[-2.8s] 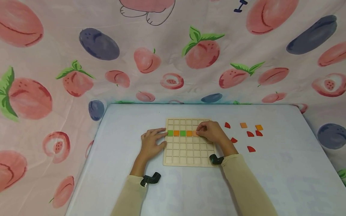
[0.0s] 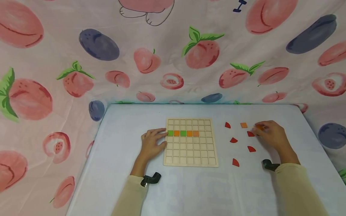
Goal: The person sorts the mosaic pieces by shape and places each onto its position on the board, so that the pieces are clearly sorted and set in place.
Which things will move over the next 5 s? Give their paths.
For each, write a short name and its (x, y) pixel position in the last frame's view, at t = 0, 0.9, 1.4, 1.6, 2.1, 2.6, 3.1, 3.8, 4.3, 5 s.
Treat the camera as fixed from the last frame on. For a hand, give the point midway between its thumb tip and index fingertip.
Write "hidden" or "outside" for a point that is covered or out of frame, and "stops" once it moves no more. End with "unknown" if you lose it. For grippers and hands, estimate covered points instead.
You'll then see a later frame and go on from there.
orange square tile: (259, 127) (257, 129) (255, 132) (254, 133) (246, 133) (232, 131) (217, 131) (204, 133) stops
red quarter-circle tile: hidden (258, 135) (253, 138) stops
right hand: (254, 127) (259, 128) (255, 133) (254, 133) (247, 132) (233, 130) (220, 131) (206, 132) stops

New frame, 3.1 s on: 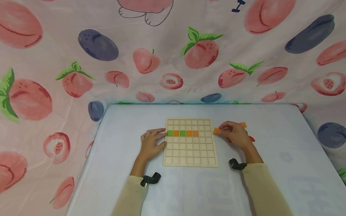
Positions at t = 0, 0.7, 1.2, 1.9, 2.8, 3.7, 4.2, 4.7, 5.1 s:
orange square tile: (217, 131) (203, 133) stops
right hand: (219, 130) (206, 132) (204, 131) (204, 132) (204, 131) (219, 124) (237, 119) (244, 122) (243, 124)

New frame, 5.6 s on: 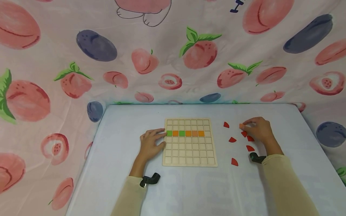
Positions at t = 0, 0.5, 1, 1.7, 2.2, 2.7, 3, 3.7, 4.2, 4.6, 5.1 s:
peach square tile: (242, 126) (240, 128) (231, 128) (214, 131) (209, 133) stops
right hand: (242, 125) (242, 127) (233, 126) (216, 129) (210, 130) (209, 132) (209, 132) (209, 132) (213, 132) (223, 125) (227, 124)

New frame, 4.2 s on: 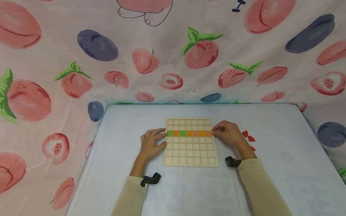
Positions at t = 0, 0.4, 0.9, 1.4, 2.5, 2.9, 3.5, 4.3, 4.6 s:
red quarter-circle tile: hidden hidden (227, 124) (225, 126) (202, 129) (190, 132) (175, 137) (170, 140) (170, 140)
right hand: (214, 132) (224, 125) (228, 124) (226, 126) (202, 129) (191, 132) (177, 135) (171, 138) (171, 137)

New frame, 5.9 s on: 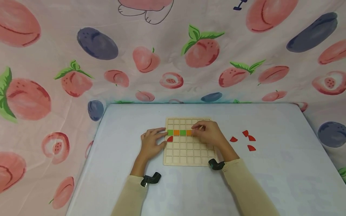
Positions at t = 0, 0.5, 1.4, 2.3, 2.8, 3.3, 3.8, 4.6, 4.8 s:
red quarter-circle tile: (234, 140) (233, 140) (233, 139) (234, 138) (227, 135) (213, 134) (201, 136) (181, 138) (178, 138)
right hand: (193, 130) (211, 131) (234, 138) (234, 139) (224, 136) (214, 134) (201, 136) (183, 136) (180, 136)

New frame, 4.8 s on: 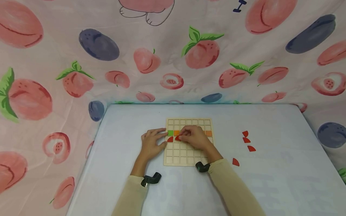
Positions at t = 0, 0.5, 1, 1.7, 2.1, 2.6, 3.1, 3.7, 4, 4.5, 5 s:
right hand: (181, 136) (180, 137) (179, 137) (178, 137) (179, 138) (180, 138) (182, 138) (205, 134) (220, 134) (231, 146) (234, 155)

